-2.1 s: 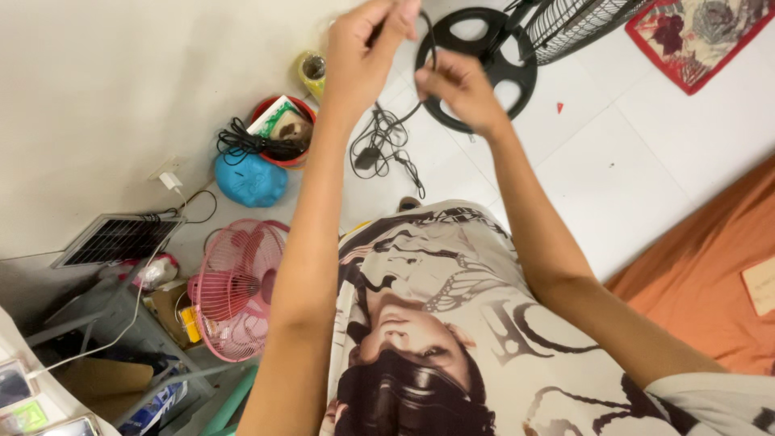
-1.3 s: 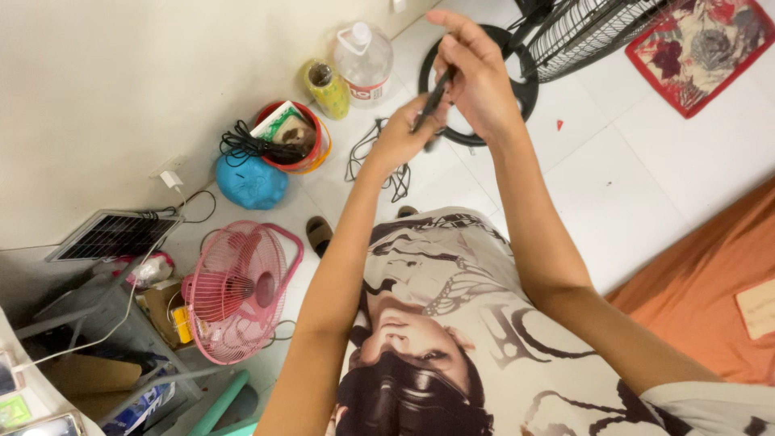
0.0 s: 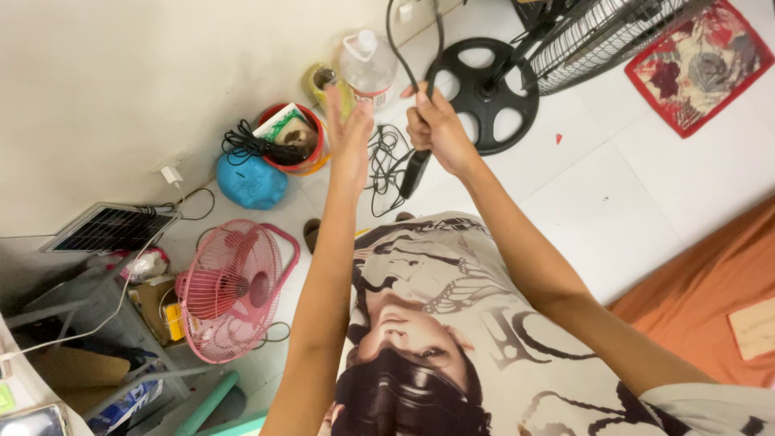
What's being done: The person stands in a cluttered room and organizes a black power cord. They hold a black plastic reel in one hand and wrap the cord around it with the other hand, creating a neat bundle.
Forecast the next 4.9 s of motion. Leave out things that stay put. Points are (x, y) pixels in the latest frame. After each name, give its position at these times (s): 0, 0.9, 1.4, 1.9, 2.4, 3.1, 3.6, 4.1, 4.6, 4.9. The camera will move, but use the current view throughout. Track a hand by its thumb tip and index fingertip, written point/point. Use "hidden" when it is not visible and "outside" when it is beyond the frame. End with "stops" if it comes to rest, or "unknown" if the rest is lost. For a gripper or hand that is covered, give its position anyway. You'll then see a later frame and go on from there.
black power cord with adapter: (421, 109) (376, 103) (472, 95) (397, 112) (387, 119) (398, 101) (417, 120) (426, 115) (417, 103) (467, 107)
left hand: (363, 108)/(330, 87) (320, 3)/(334, 43) (380, 167)/(384, 169) (379, 45)/(360, 44) (366, 63)/(326, 34) (388, 61)/(376, 51) (424, 61)/(431, 36) (416, 70)/(416, 79) (375, 60)/(388, 51) (418, 168)/(416, 166)
right hand: (421, 93)/(407, 102) (386, 112)/(385, 133) (481, 66)/(468, 87) (384, 139)/(402, 126) (381, 146)/(385, 112) (393, 126)/(402, 146) (400, 130)/(408, 168) (403, 136)/(429, 158) (410, 112)/(421, 135) (480, 59)/(481, 103)

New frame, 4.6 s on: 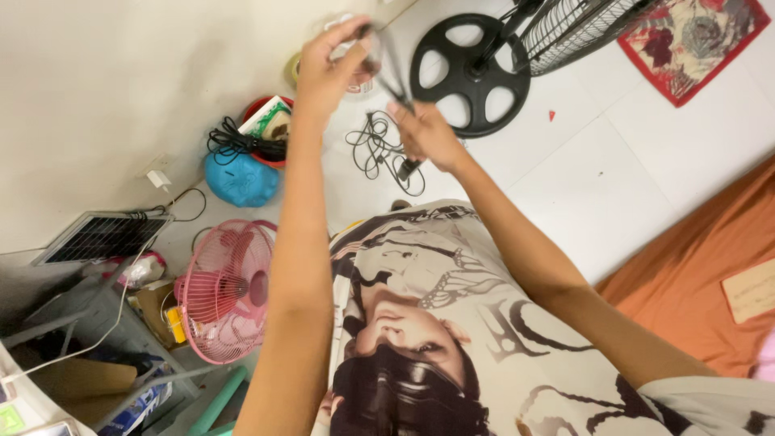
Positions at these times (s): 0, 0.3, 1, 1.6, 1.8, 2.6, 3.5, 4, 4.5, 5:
black power cord with adapter: (401, 97) (452, 97) (488, 95) (428, 77) (432, 82) (431, 89) (392, 96) (351, 99) (351, 103) (393, 106)
left hand: (354, 55)/(366, 45) (407, 163)/(406, 160) (415, 152)/(398, 170) (436, 52)/(399, 31) (433, 67)/(403, 29) (374, 73)/(359, 49) (372, 52)/(374, 34) (292, 50)/(302, 50) (299, 47)/(315, 34) (390, 66)/(391, 54)
right hand: (394, 106)/(407, 129) (461, 47)/(465, 92) (500, 45)/(503, 86) (428, 93)/(420, 105) (418, 106)/(419, 107) (417, 113)/(414, 109) (391, 132)/(384, 117) (406, 131)/(401, 117) (398, 115)/(416, 145) (399, 133)/(392, 98)

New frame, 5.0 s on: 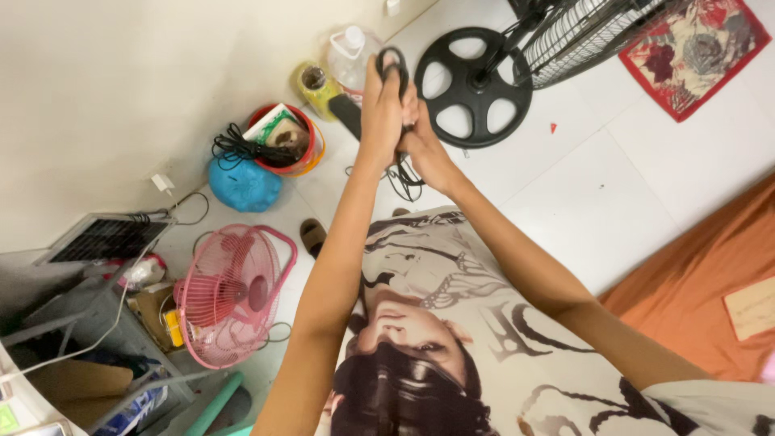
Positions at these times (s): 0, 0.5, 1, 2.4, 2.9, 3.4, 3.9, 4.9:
black power cord with adapter: (397, 111) (422, 97) (525, 100) (484, 89) (479, 94) (459, 99) (466, 118) (434, 162)
left hand: (396, 72)/(396, 61) (417, 64)/(407, 36) (423, 153)/(418, 171) (433, 104)/(441, 97) (421, 110)/(419, 97) (411, 123)/(414, 113) (397, 122)/(392, 124) (381, 157)/(378, 157)
right hand: (403, 137)/(396, 104) (411, 111)/(412, 130) (540, 52)/(533, 89) (453, 100)/(455, 97) (449, 101)/(452, 96) (431, 121)/(440, 107) (445, 115)/(443, 104) (437, 149)/(432, 136)

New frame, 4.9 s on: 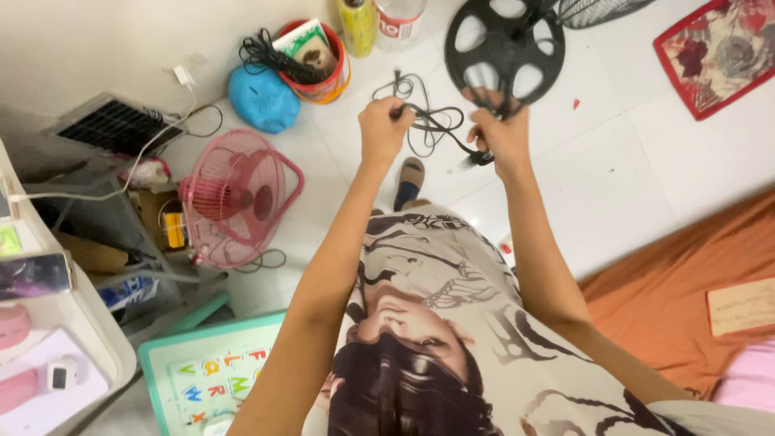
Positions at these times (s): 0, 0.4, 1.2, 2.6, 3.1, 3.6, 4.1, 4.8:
black power cord with adapter: (466, 125) (429, 122) (414, 118) (405, 106) (464, 93) (437, 103) (493, 83) (463, 98)
left hand: (410, 108)/(406, 106) (401, 122)/(404, 113) (397, 126)/(393, 115) (384, 117)/(391, 104) (380, 117)/(377, 91) (416, 103)/(403, 68) (371, 103)/(349, 62) (425, 13)/(437, 36)
right hand: (474, 111)/(472, 95) (436, 125)/(443, 115) (409, 135)/(413, 120) (396, 131)/(400, 96) (472, 81)/(466, 78) (427, 112)/(423, 79) (480, 67)/(490, 61) (429, 112)/(446, 107)

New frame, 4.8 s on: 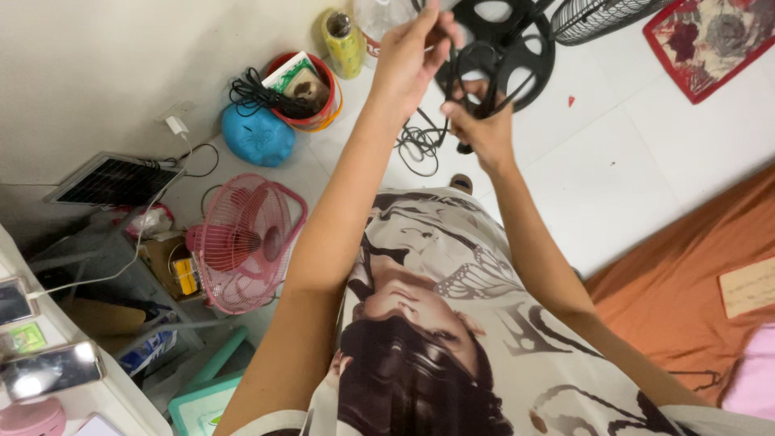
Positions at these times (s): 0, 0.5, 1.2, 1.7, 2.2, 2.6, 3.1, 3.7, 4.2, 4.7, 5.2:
black power cord with adapter: (478, 85) (512, 69) (502, 81) (525, 76) (510, 95) (517, 86) (484, 98) (488, 92) (476, 95) (487, 82) (482, 86)
left hand: (432, 9)/(446, 29) (467, 115)/(460, 113) (466, 82)/(460, 68) (493, 85)/(487, 87) outside (463, 101)/(464, 98) outside (396, 93)/(400, 54) (430, 10)/(442, 14) (415, 64)/(404, 40) (435, 36)/(452, 49)
right hand: (446, 103)/(462, 96) (492, 56)/(507, 51) (480, 79)/(500, 75) (511, 62)/(534, 56) (484, 89)/(498, 86) (501, 69)/(514, 63) (451, 116)/(472, 107) (504, 61)/(484, 69) (441, 119)/(461, 84) (450, 83)/(466, 73) (450, 99)/(468, 69)

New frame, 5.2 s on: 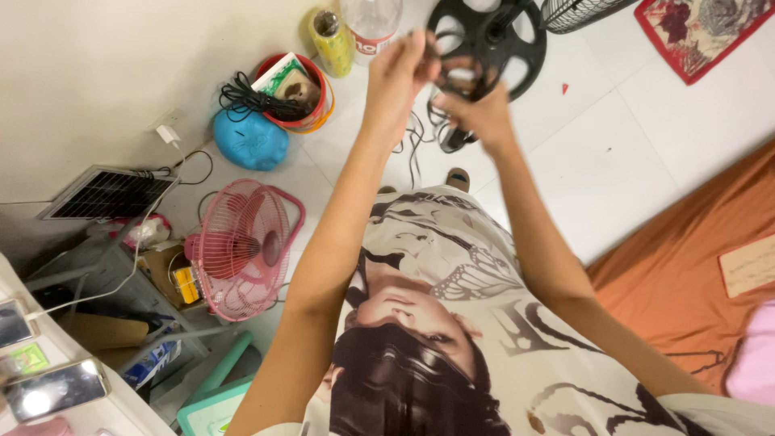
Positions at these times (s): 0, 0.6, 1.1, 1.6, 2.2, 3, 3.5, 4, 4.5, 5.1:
black power cord with adapter: (466, 85) (477, 79) (477, 76) (477, 90) (485, 86) (480, 84) (478, 93) (481, 99) (466, 91) (488, 94)
left hand: (415, 37)/(433, 49) (431, 118)/(376, 73) (419, 20)/(433, 35) (378, 30)/(388, 36) (447, 75)/(455, 68) (439, 84)/(450, 71) (416, 85)/(419, 81) (437, 90)/(430, 86) (427, 90)/(419, 77) (384, 77)/(397, 110)
right hand: (434, 99)/(451, 68) (439, 79)/(456, 67) (446, 93)/(463, 59) (461, 95)/(466, 79) (462, 82)/(466, 77) (461, 95)/(459, 87) (463, 97)/(461, 81) (477, 86)/(462, 98) (445, 98)/(454, 83) (473, 81)/(467, 81)

